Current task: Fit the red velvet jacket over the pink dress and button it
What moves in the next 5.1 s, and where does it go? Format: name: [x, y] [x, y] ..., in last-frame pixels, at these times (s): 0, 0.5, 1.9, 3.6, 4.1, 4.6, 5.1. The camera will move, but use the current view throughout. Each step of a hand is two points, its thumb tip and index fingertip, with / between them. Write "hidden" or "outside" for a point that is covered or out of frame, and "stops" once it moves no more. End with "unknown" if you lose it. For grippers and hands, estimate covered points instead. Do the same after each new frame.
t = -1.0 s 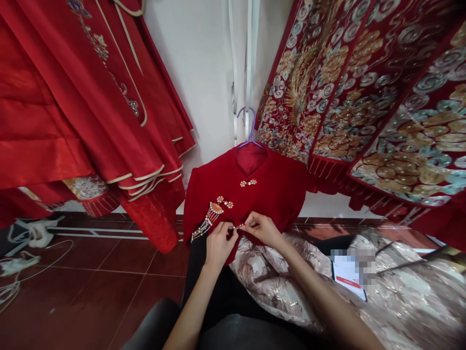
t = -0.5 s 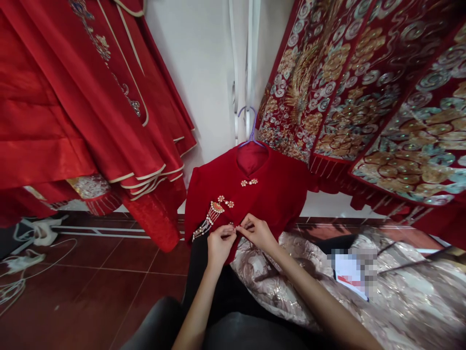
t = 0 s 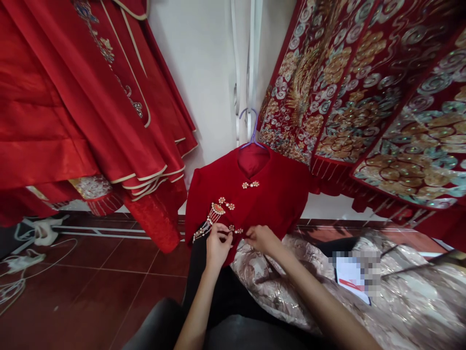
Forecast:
red velvet jacket: [247, 200] [248, 199] [250, 198] [249, 168] [251, 168] [206, 218] [206, 218]
pink brocade dress: [282, 286] [282, 286] [282, 286] [274, 266] [277, 263] [275, 263] [279, 269]
left hand: [232, 232]/[227, 229] [234, 235]/[235, 230] [227, 205]/[227, 202] unknown
right hand: [245, 239]/[246, 238] [242, 234]/[243, 227] [250, 244]/[254, 239] [263, 176]/[286, 166] [282, 172]/[295, 163] unknown

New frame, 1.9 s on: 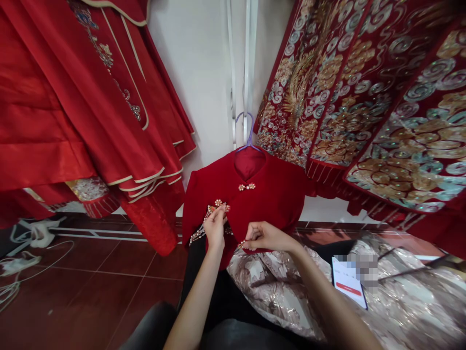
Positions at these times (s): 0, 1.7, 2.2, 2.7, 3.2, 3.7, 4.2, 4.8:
red velvet jacket: [245, 201] [243, 172] [245, 172] [199, 221] stops
pink brocade dress: [280, 286] [270, 269] [273, 266] [271, 267] [275, 272] [275, 269] [275, 268] [273, 266]
right hand: [245, 247]/[249, 242] [259, 179]/[282, 169] [278, 176]/[291, 167] unknown

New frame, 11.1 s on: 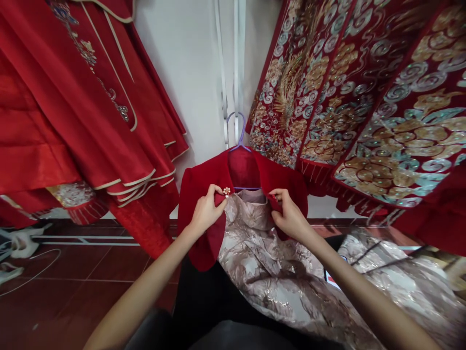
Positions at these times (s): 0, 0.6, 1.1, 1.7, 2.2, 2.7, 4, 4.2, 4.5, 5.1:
red velvet jacket: [242, 180] [242, 192] [242, 196] [242, 198] [240, 199] stops
left hand: [227, 200]/[223, 194] [228, 195]/[228, 190] [232, 198]/[235, 193] [237, 196]/[239, 197] [245, 223]/[247, 216] [252, 216]/[248, 214] [214, 214]/[207, 208] [216, 212]/[210, 206] stops
right hand: [276, 213]/[271, 195] [247, 209]/[244, 196] [241, 194]/[240, 190] [242, 194]/[244, 189] [252, 207]/[254, 193] [265, 205]/[263, 196] [243, 226]/[243, 216] [243, 225]/[242, 217] [241, 222]/[240, 213] [253, 226]/[259, 221]

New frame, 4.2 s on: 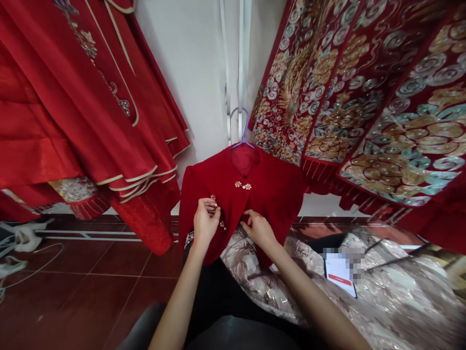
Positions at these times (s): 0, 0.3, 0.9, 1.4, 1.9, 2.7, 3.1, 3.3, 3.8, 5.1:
left hand: [219, 208]/[213, 203] [219, 207]/[216, 203] [219, 205]/[216, 203] [218, 208]/[216, 202] [217, 207]/[217, 204] [224, 231]/[225, 226] stops
right hand: [245, 222]/[244, 215] [243, 219]/[242, 210] [256, 223]/[262, 218] [220, 204]/[219, 200] [221, 202]/[220, 200] [234, 237]/[238, 234] [237, 235]/[242, 233] [228, 229]/[234, 230] [228, 229]/[232, 230] [231, 230]/[231, 226]

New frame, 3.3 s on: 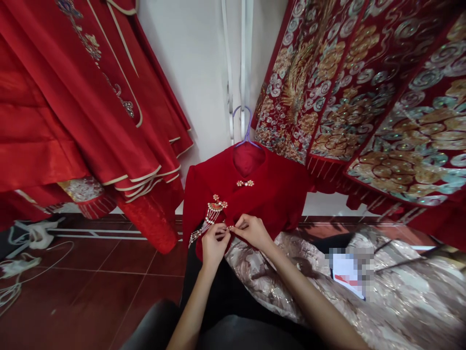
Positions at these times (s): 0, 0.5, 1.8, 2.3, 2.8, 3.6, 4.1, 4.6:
left hand: [228, 231]/[228, 227] [228, 231]/[228, 227] [226, 232]/[228, 228] [230, 230]/[227, 231] [220, 206]/[222, 204] [246, 191]/[247, 184] [249, 189]/[252, 187] [248, 184]/[251, 186]
right hand: [232, 228]/[237, 229] [232, 228]/[236, 229] [235, 229]/[234, 225] [233, 229]/[234, 226] [246, 243]/[246, 237] [256, 249]/[253, 243] [262, 235]/[259, 232] [262, 177]/[258, 173]

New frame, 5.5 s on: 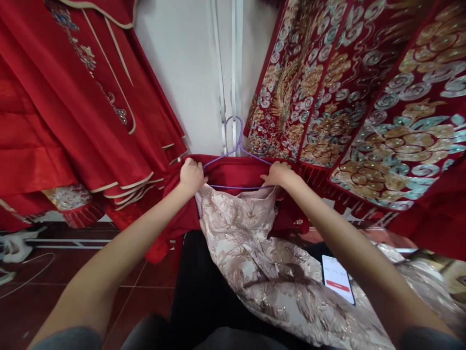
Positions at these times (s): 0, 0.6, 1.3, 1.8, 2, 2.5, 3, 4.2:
red velvet jacket: [235, 175] [234, 199] stops
left hand: [210, 177]/[200, 172] [187, 178]/[188, 181] [187, 191]/[192, 191] [196, 192]/[205, 198] [203, 183]/[208, 185] [200, 185]/[206, 186] [205, 187]/[209, 192] [195, 172]/[196, 168]
right hand: [261, 177]/[277, 167] [278, 181]/[277, 181] unknown

